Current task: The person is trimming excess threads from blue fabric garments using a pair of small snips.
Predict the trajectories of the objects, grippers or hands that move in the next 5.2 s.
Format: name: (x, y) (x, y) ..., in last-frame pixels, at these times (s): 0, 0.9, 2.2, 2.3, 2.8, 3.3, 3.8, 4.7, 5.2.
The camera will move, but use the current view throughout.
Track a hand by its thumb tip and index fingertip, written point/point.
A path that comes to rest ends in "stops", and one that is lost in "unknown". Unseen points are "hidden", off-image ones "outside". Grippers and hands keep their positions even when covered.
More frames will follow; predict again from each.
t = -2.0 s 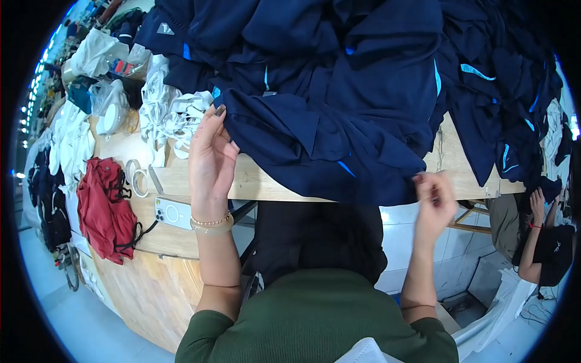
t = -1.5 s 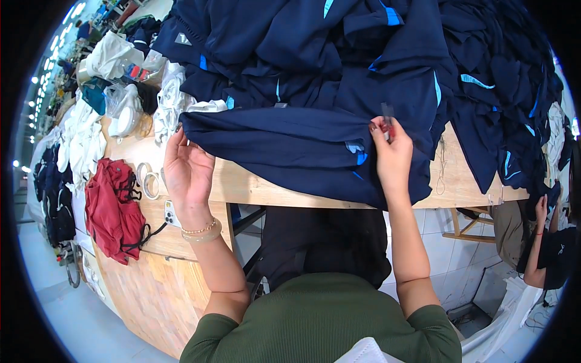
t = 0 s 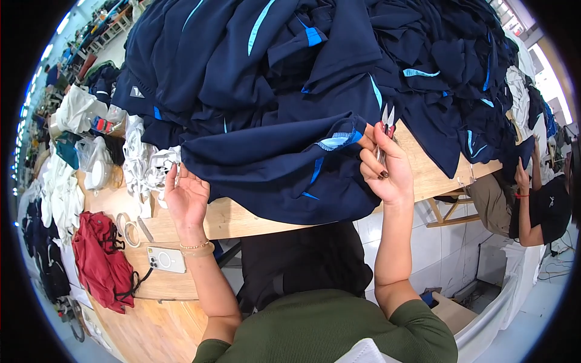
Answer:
small red-handled thread snips: (386, 130) (380, 128) (323, 146) (324, 145) (335, 138) (424, 120) (289, 139) (438, 126) (465, 130)
navy shorts with blue trim: (286, 168) (278, 175) (279, 178) (279, 178) (263, 171) (302, 171) (294, 172) (321, 161) (315, 164)
left hand: (172, 166)/(182, 155) (303, 153)/(298, 140) (299, 157)/(300, 150) (300, 157)/(300, 150) (321, 175)/(321, 160) (221, 177)/(204, 165) (220, 187)/(213, 192) (233, 162)/(238, 172) (176, 146)/(184, 146)
right hand: (383, 126)/(368, 131) (360, 135)/(348, 122) (324, 158)/(329, 132) (321, 158)/(326, 132) (336, 144)/(329, 158) (417, 121)/(424, 120) (295, 139)/(293, 129) (423, 119)/(416, 115) (455, 126)/(450, 118)

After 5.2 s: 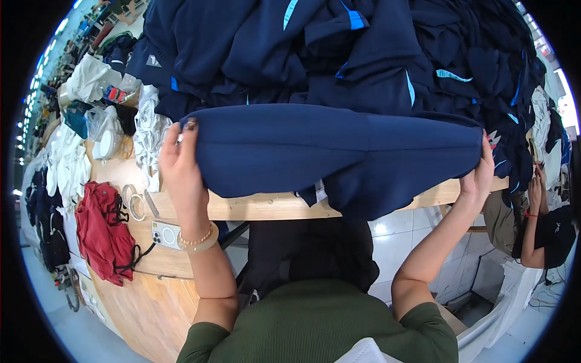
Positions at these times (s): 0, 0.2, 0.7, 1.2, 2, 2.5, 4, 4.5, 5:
small red-handled thread snips: (490, 142) (454, 140) (452, 143) (459, 143) (383, 137) (369, 134) (450, 151) (406, 157) (312, 164)
navy shorts with blue trim: (340, 154) (342, 159) (346, 161) (347, 161) (341, 164) (343, 165) (333, 155) (325, 154) (308, 158)
left hand: (190, 121)/(199, 121) (245, 127)/(241, 134) (345, 140)/(349, 135) (334, 139)/(335, 128) (337, 125)/(339, 128) (339, 126)/(339, 128) (201, 135)/(192, 122) (201, 135)/(195, 123) (120, 181)/(112, 141)
right hand: (481, 136)/(478, 126) (441, 133)/(436, 129) (439, 137)/(434, 132) (447, 136)/(439, 132) (389, 142)/(400, 138) (373, 140)/(384, 134) (436, 143)/(433, 130) (398, 148)/(403, 144) (314, 162)/(289, 134)

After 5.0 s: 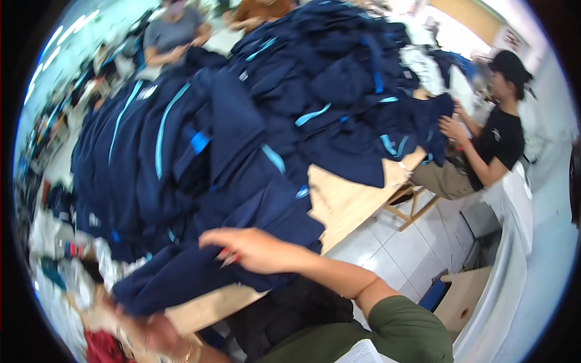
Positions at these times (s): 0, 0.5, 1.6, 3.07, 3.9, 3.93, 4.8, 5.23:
small red-handled thread snips: (230, 256) (292, 52) outside (281, 235) (290, 172) (286, 165) (353, 132) (313, 150)
navy shorts with blue trim: (222, 254) (257, 211) (326, 22) (335, 28) hidden hidden hidden hidden
navy shorts with blue trim: (250, 186) (250, 186) (250, 186) (251, 202) (220, 221) (224, 219) (267, 190) (277, 206)
left hand: (115, 306)/(99, 281) (114, 279)/(103, 256) (129, 285)/(120, 269) (220, 233)/(221, 231) (144, 276)/(146, 266) (146, 275)/(148, 265) (200, 256)/(203, 251) (215, 252)/(226, 243)
right hand: (232, 253)/(203, 244) (237, 61)/(249, 73) outside (276, 232)/(276, 211) (278, 171)/(273, 170) (273, 166)/(269, 166) (333, 127)/(322, 123) (292, 158)/(278, 167)

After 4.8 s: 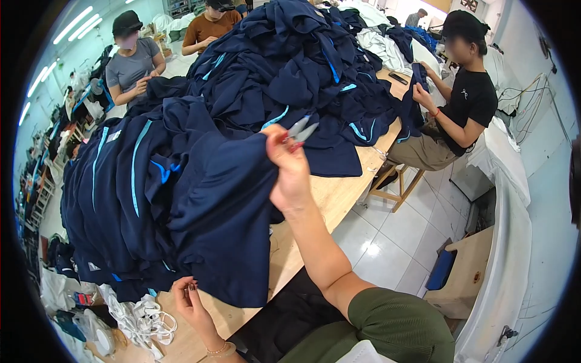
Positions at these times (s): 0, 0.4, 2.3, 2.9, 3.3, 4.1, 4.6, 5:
small red-handled thread snips: (296, 136) (258, 164) (278, 163) (236, 171) (197, 179) (206, 251) (251, 230) (240, 240)
navy shorts with blue trim: (222, 213) (234, 227) (203, 293) (216, 281) (214, 288) (232, 302) (219, 294) (218, 296)
left hand: (191, 287)/(192, 281) (202, 280)/(210, 268) (134, 325)/(138, 311) (164, 281)/(164, 277) (228, 266)/(225, 256) (232, 280)/(227, 273) (226, 278)/(220, 269) (226, 281)/(217, 272)
right hand: (274, 137)/(264, 135) (240, 177)/(230, 188) (264, 186)/(267, 188) (230, 193)/(227, 193) (201, 209)/(195, 210) (208, 266)/(203, 265) (232, 248)/(230, 241) (223, 261)/(222, 258)

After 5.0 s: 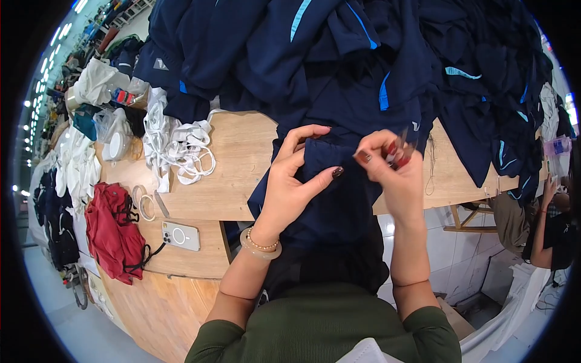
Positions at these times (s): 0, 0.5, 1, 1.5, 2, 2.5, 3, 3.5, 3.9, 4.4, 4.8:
small red-handled thread snips: (399, 152) (369, 157) (366, 159) (365, 158) (365, 157) (365, 156) (365, 157) (366, 156) (367, 156) (365, 159) (362, 161)
left hand: (333, 173)/(332, 156) (333, 181)/(341, 161) stops
right hand: (359, 154)/(360, 150) (364, 169)/(372, 146) (361, 173)/(368, 146) (361, 172)/(368, 145) (360, 170)/(367, 143) (362, 170)/(370, 144) (360, 170)/(369, 144) (364, 169)/(373, 143) (362, 170)/(371, 144) (362, 172)/(370, 145) (355, 176)/(361, 149)

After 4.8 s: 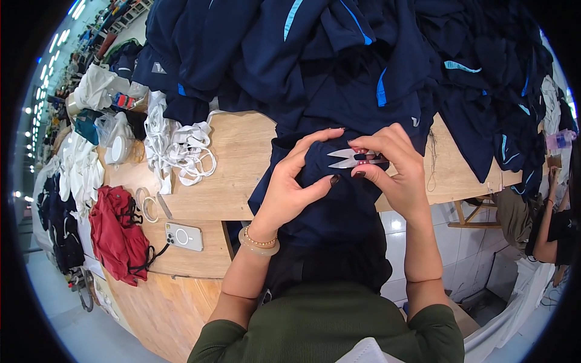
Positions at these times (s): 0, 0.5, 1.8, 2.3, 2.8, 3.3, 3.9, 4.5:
small red-handled thread snips: (357, 159) (372, 154) (433, 103) (362, 143) (354, 157) (383, 154) (359, 153) (390, 138)
left hand: (332, 181)/(341, 156) (326, 173)/(330, 157) (324, 185)/(326, 161) (329, 181)/(331, 159) (328, 183)/(332, 162) (325, 179)/(327, 162) (330, 163)/(311, 135) (331, 154)/(333, 152)
right hand: (350, 174)/(355, 147) (339, 171)/(347, 135) (417, 99)/(412, 101) (353, 157)/(363, 139) (350, 166)/(363, 153) (356, 171)/(357, 146) (343, 162)/(342, 158) (380, 155)/(390, 135)

